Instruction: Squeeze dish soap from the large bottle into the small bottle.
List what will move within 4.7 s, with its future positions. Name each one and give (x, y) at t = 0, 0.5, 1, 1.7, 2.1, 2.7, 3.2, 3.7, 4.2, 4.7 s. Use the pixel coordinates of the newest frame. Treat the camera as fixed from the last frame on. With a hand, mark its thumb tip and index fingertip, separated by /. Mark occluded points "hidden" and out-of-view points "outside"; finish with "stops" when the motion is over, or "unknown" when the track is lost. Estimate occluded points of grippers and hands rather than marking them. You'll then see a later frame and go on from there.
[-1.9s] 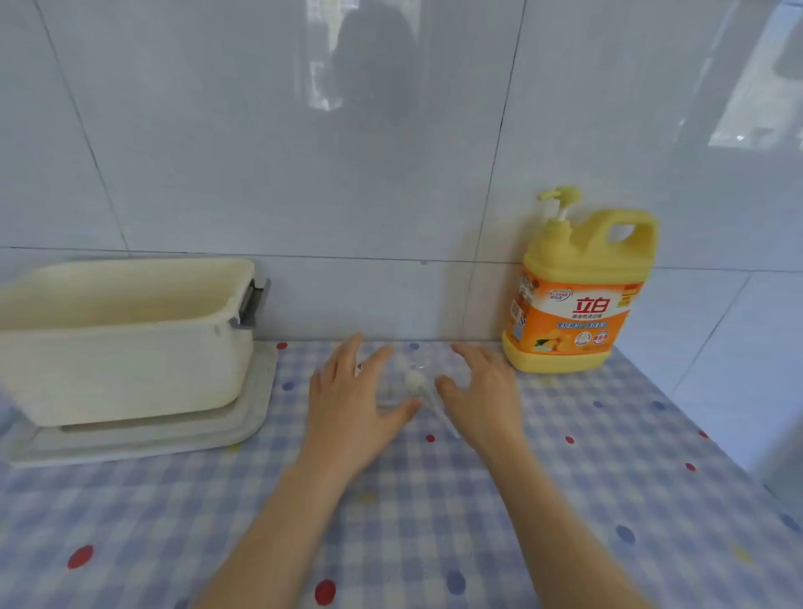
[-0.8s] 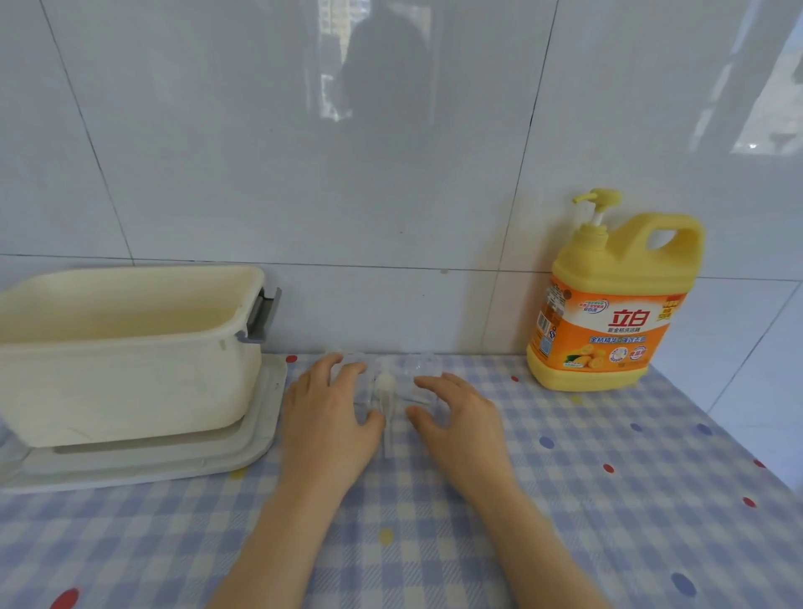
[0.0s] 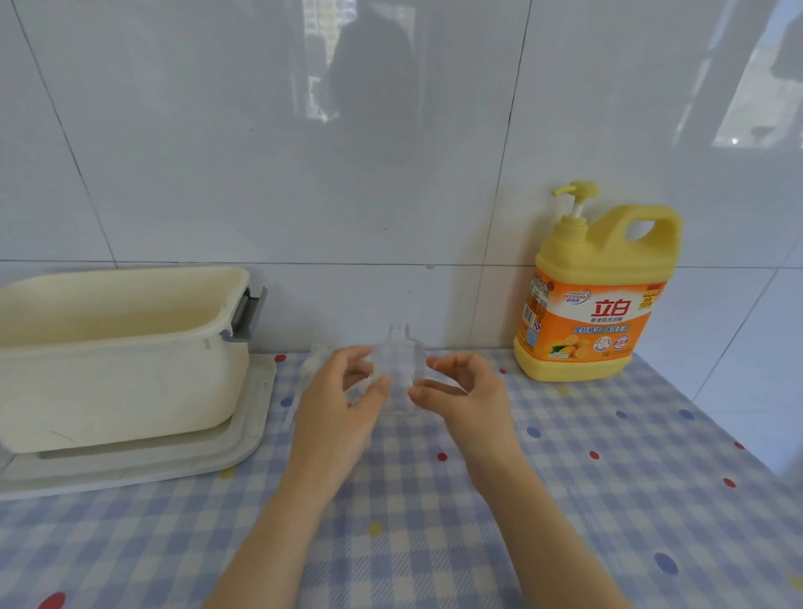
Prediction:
large yellow dish soap bottle: (596, 298) (596, 298) (596, 298) (596, 298) (601, 304) (558, 328) (469, 366) (467, 375) stops
small clear plastic bottle: (398, 370) (391, 415) (348, 418) hidden hidden hidden (346, 423) (350, 411) (337, 293) (341, 283)
left hand: (389, 370)/(376, 340) (386, 440)/(379, 406) (378, 462)/(379, 371) (559, 260)/(527, 215) (567, 277)/(528, 227) (478, 281)/(444, 227) (372, 369)/(342, 307) (364, 442)/(344, 387) (374, 280)/(360, 255) (375, 272)/(363, 249)
right hand: (409, 390)/(432, 368) (434, 406)/(418, 371) (427, 401)/(409, 379) (633, 242)/(610, 195) (662, 229)/(628, 210) (627, 233)/(579, 204) (524, 265)/(475, 240) (517, 218)/(455, 191) (410, 166)/(367, 157) (415, 193)/(368, 202)

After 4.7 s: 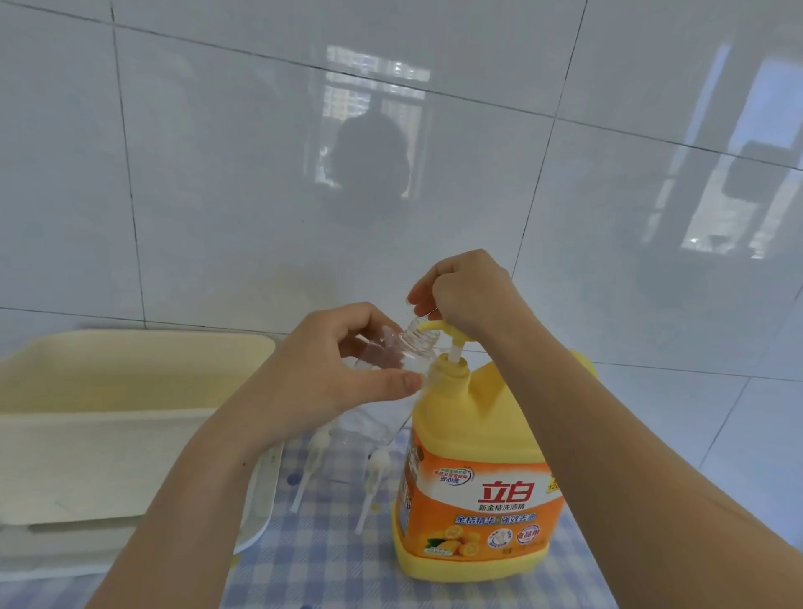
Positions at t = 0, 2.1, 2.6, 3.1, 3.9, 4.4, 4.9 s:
small clear plastic bottle: (390, 382) (383, 397) (382, 404) (386, 397) (395, 389) (390, 404) (387, 408)
left hand: (428, 379)/(408, 349) (429, 391)/(400, 363) (415, 406)/(408, 358) (382, 414)/(404, 353) (439, 415)/(409, 341) (430, 444)/(402, 364) (396, 455)/(398, 375)

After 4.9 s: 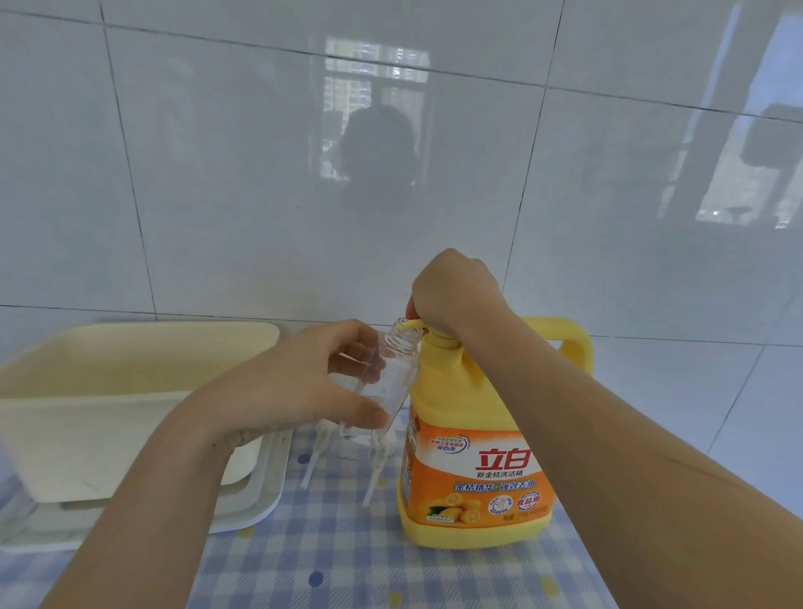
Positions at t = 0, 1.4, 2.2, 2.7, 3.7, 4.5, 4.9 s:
small clear plastic bottle: (383, 380) (381, 367) (385, 371) (392, 352) (389, 357) (387, 364) (388, 347)
left hand: (391, 423)/(394, 350) (400, 403)/(396, 337) (406, 397)/(400, 339) (423, 357)/(398, 308) (414, 371)/(398, 324) (405, 378)/(394, 327) (411, 354)/(391, 304)
right hand: (416, 291)/(417, 296) (455, 304)/(440, 310) (467, 306)/(456, 320) (459, 269)/(475, 333) (450, 276)/(446, 287) (453, 296)/(446, 306) (455, 259)/(432, 264)

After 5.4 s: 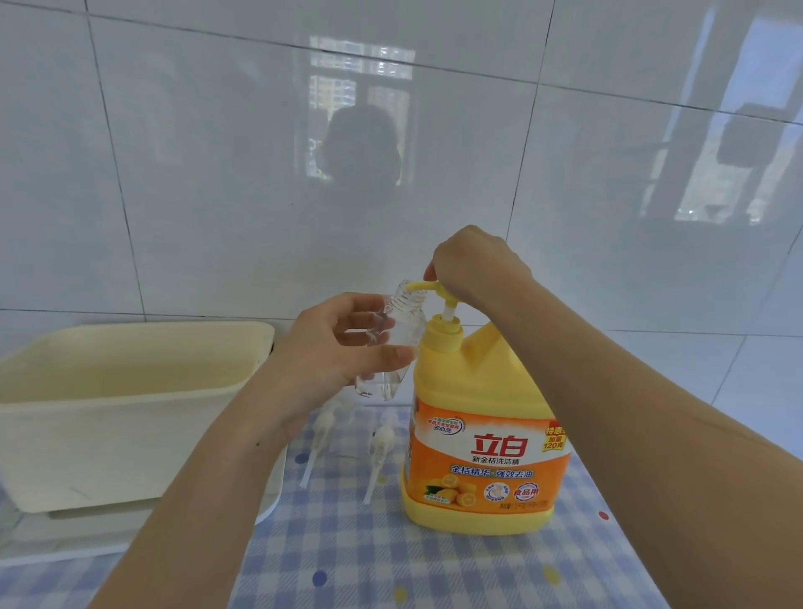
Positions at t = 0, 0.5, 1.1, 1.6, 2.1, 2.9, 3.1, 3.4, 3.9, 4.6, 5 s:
small clear plastic bottle: (391, 343) (385, 358) (388, 358) (393, 345) (397, 344) (394, 363) (394, 362) (394, 362) (399, 345) (397, 349) (389, 362)
left hand: (417, 349)/(394, 300) (406, 372)/(391, 324) (406, 375)/(394, 324) (416, 358)/(404, 310) (405, 389)/(401, 327) (392, 422)/(408, 348) (393, 421)/(407, 350) (398, 419)/(407, 349) (410, 398)/(406, 331) (413, 371)/(400, 320) (404, 387)/(394, 334)
right hand: (450, 266)/(425, 275) (453, 287)/(444, 299) (452, 288)/(443, 299) (447, 259)/(433, 265) (452, 261)/(427, 269) (452, 285)/(445, 295) (452, 287)/(444, 296) (452, 287)/(444, 295) (444, 258)/(427, 261) (455, 271)/(422, 269) (453, 289)/(444, 296)

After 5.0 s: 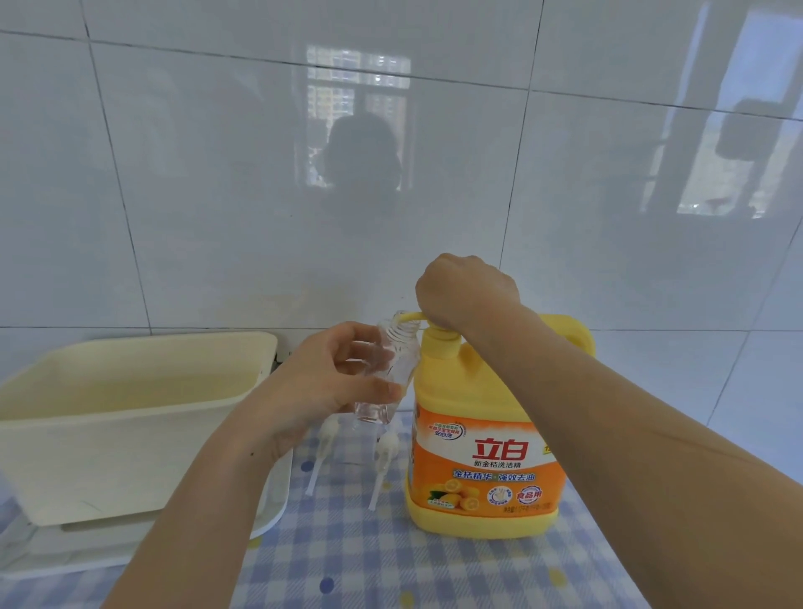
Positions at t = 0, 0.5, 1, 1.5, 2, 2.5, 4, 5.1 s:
small clear plastic bottle: (389, 369) (393, 372) (396, 363) (391, 353) (396, 355) (391, 372) (391, 353) (388, 371)
left hand: (404, 394)/(393, 341) (389, 432)/(406, 354) (405, 412)/(408, 344) (410, 393)/(399, 331) (412, 390)/(402, 329) (397, 408)/(401, 345) (401, 366)/(395, 313) (391, 428)/(401, 353)
right hand: (451, 295)/(441, 302) (446, 291)/(442, 301) (441, 281)/(421, 285) (446, 255)/(429, 268) (441, 275)/(418, 286) (444, 290)/(438, 301) (444, 269)/(419, 277) (447, 292)/(436, 301)

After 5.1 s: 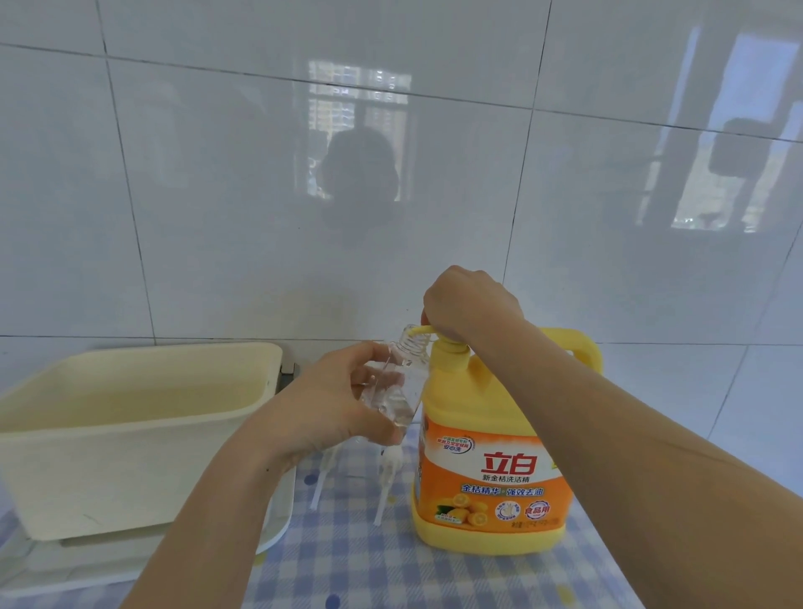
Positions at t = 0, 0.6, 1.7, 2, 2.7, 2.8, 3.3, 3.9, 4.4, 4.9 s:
left hand: (399, 441)/(409, 366) (420, 428)/(414, 353) (412, 437)/(414, 376) (415, 433)/(415, 369) (425, 419)/(414, 348) (426, 420)/(415, 350) (419, 433)/(415, 365) (417, 435)/(415, 368) (427, 416)/(416, 350) (421, 418)/(420, 352)
right hand: (454, 305)/(444, 314) (451, 272)/(428, 280) (428, 302)/(427, 319) (442, 315)/(439, 322) (442, 286)/(435, 287) (441, 285)/(434, 291) (440, 309)/(439, 323) (441, 318)/(439, 328) (442, 294)/(439, 295) (446, 295)/(448, 308)

